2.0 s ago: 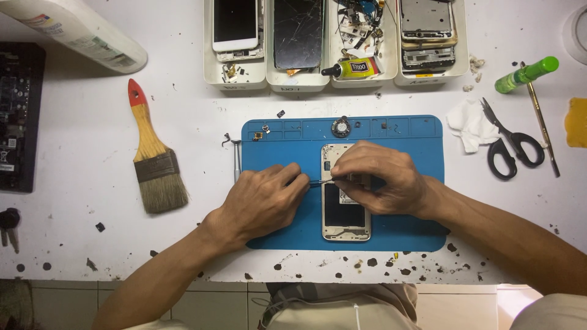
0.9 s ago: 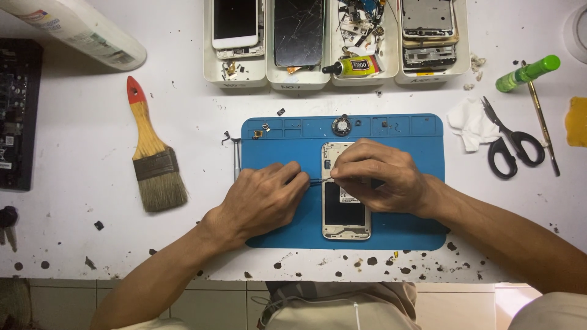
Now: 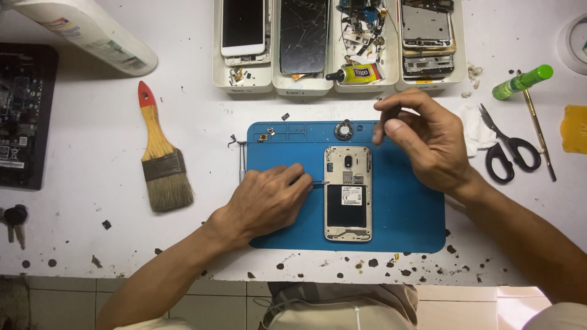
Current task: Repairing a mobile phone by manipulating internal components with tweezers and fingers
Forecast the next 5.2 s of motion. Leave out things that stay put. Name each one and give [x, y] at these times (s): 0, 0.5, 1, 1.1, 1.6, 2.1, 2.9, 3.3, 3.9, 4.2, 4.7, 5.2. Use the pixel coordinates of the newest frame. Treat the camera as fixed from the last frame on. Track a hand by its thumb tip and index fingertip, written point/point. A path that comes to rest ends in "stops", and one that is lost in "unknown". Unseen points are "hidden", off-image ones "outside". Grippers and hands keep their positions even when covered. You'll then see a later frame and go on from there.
black fine-tipped tweezers: [316, 184] [317, 184] [317, 185] [316, 185] [317, 185] [296, 159] [280, 137] [282, 136] [282, 136] [282, 136] [299, 156] [300, 167]
left hand: [307, 181]/[304, 188] [308, 180]/[304, 188] [307, 181]/[304, 189] [308, 180]/[304, 188] [308, 180]/[304, 189] [291, 159]/[286, 167] [273, 139]/[269, 144] [274, 139]/[271, 143] [276, 138]/[271, 142] [276, 140]/[273, 141] [296, 154]/[297, 155] [302, 169]/[316, 168]
right hand: [387, 122]/[376, 106] [369, 186]/[372, 143] [365, 183]/[368, 146] [365, 183]/[369, 146] [365, 183]/[368, 147] [366, 183]/[368, 149] [365, 183]/[368, 148] [366, 183]/[367, 147] [365, 183]/[366, 147] [365, 183]/[366, 147] [366, 183]/[367, 147] [370, 181]/[369, 142]

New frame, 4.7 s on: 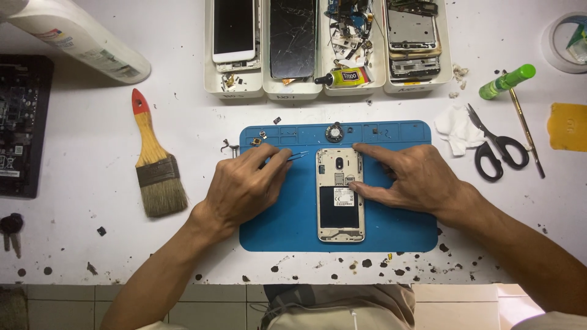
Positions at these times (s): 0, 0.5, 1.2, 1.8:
black fine-tipped tweezers: [290, 159] [291, 169] [284, 187] [284, 189]
small precision screwdriver: hidden hidden [418, 155] [405, 167]
left hand: [287, 157]/[289, 158] [293, 171]/[306, 171] [297, 180]/[293, 173] [299, 178]/[291, 171]
right hand: [357, 184]/[358, 149] [361, 182]/[359, 143] [410, 124]/[390, 123] [387, 139]/[370, 135]

